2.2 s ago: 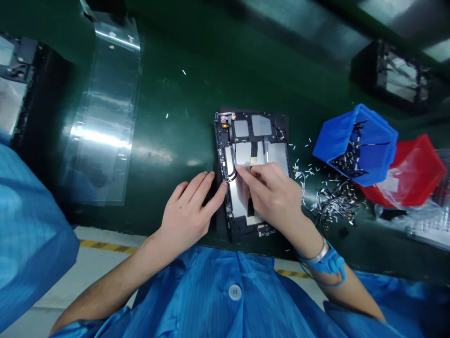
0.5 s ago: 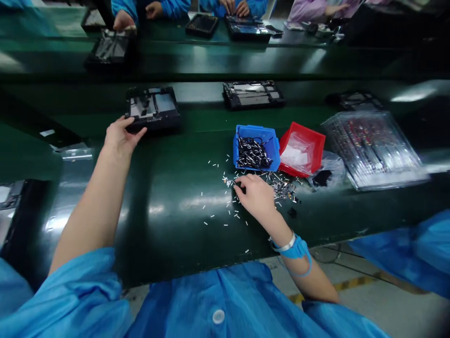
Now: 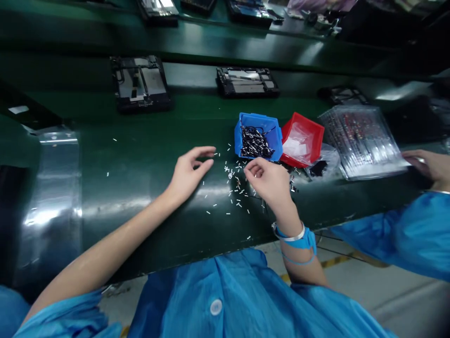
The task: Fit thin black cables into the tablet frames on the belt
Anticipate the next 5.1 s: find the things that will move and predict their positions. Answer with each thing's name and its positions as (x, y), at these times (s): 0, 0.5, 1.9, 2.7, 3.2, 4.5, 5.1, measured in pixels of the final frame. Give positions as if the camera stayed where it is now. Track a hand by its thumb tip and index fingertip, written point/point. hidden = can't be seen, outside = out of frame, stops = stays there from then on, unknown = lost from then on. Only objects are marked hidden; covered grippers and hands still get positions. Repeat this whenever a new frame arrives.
thin black cable: (244, 169) (237, 208) (243, 218) (240, 220) (240, 219) (216, 197) (218, 183)
left hand: (213, 159)/(214, 147) (245, 203)/(242, 204) (236, 243)/(241, 224) (236, 243)/(240, 222) (234, 241)/(240, 223) (216, 203)/(222, 183) (213, 202)/(211, 171)
right hand: (247, 170)/(244, 172) (239, 208)/(238, 211) (249, 218)/(246, 221) (246, 226)/(240, 219) (245, 220)/(241, 219) (221, 203)/(215, 205) (233, 187)/(222, 185)

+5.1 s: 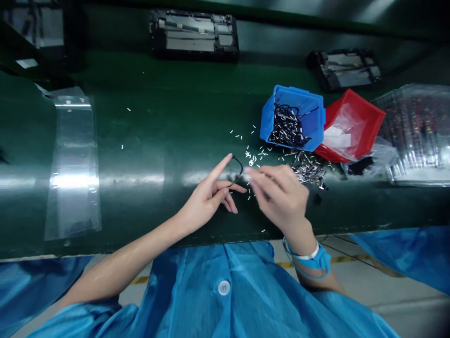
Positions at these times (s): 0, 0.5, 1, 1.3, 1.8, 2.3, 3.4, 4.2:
black tablet frame: (193, 35) (191, 14) (210, 24) (221, 30) (216, 189) (221, 187) stops
thin black cable: (239, 169) (267, 154) (274, 150) (279, 159) (269, 176) (198, 191) (198, 187) (199, 185)
left hand: (231, 190)/(231, 155) (168, 57)/(162, 28) unknown
right hand: (257, 175)/(245, 173) (271, 164)/(263, 158) (279, 161)/(274, 156) (286, 160)/(280, 157) (278, 165)/(284, 164) (196, 184)/(199, 176) (201, 178)/(195, 171) (218, 181)/(203, 179)

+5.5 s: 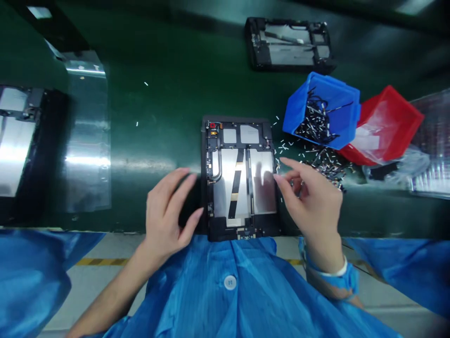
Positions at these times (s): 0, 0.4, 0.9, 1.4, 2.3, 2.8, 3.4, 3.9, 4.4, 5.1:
black tablet frame: (239, 178) (233, 179) (154, 32) outside stops
thin black cable: (219, 171) (215, 158) (144, 12) hidden hidden hidden hidden hidden hidden hidden
thin black cable: hidden hidden (309, 183) (283, 176) (257, 172) (248, 178) (246, 183) (246, 184) (258, 190) (282, 179)
left hand: (201, 205)/(201, 174) (207, 216)/(196, 181) (143, 45)/(134, 40) (232, 91)/(238, 75) (274, 195)/(276, 181) (255, 214)/(267, 197) (257, 222)/(262, 196) (257, 222)/(261, 195) (249, 194)/(261, 185) (270, 188)/(269, 194)
right hand: (275, 174)/(275, 159) (269, 191)/(263, 177) (316, 189)/(309, 189) (296, 189)/(291, 193) (361, 207)/(354, 203) (352, 194)/(349, 194) (272, 197)/(267, 199) (271, 204)/(264, 196) (270, 194)/(266, 196) (278, 193)/(279, 194)

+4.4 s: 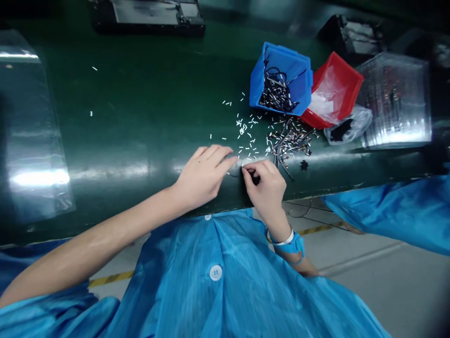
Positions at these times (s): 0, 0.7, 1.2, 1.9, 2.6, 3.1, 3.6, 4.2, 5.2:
black tablet frame: (148, 14) (148, 14) (148, 14) (148, 14) outside outside (190, 132) (209, 159) (209, 159)
thin black cable: (234, 165) (250, 146) (239, 151) (229, 141) (246, 111) (256, 110) (270, 110) (174, 146) (174, 151)
left hand: (225, 169)/(235, 160) (241, 158)/(241, 164) (231, 156)/(246, 153) (226, 152)/(226, 123) outside outside (195, 167)/(191, 161) (150, 174)/(158, 159) (155, 179)/(171, 165)
right hand: (246, 167)/(243, 171) (249, 160)/(248, 159) (249, 147)/(241, 150) (252, 137)/(238, 132) (253, 120)/(241, 104) (266, 118)/(254, 104) (273, 120)/(269, 104) (171, 144)/(160, 135) (175, 143)/(164, 136)

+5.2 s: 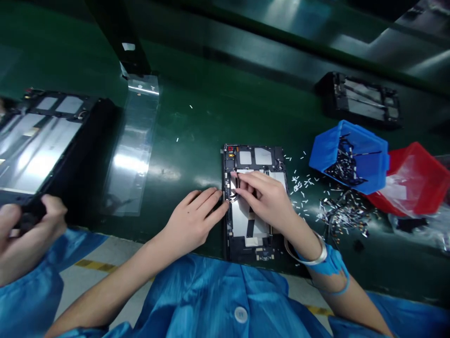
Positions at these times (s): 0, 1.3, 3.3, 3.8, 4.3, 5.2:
black tablet frame: (362, 99) (362, 99) (362, 99) (394, 72) (338, 127) (258, 205)
thin black cable: hidden hidden (367, 194) (390, 195) (397, 205) (298, 214)
left hand: (210, 211)/(227, 203) (210, 212)/(231, 203) (269, 80)/(262, 52) (303, 55)/(306, 51) unknown
right hand: (239, 186)/(230, 175) (254, 197)/(236, 188) (383, 203)/(369, 197) (400, 197)/(396, 199) (408, 205)/(395, 206) (297, 229)/(295, 233)

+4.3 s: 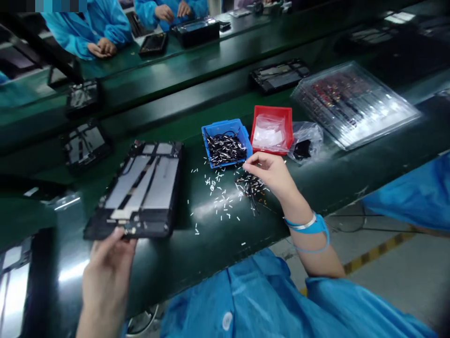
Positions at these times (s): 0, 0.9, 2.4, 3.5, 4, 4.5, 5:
black tablet frame: (180, 145) (178, 229) stops
thin black cable: (240, 169) (187, 222) (184, 236) (158, 227) (160, 226) (163, 223) (164, 221)
right hand: (240, 167)/(245, 168) (189, 234)/(188, 238) (204, 222)/(191, 217) (155, 227)/(155, 219) (169, 227)/(162, 223) (175, 212)/(164, 215) (165, 205)/(162, 206)

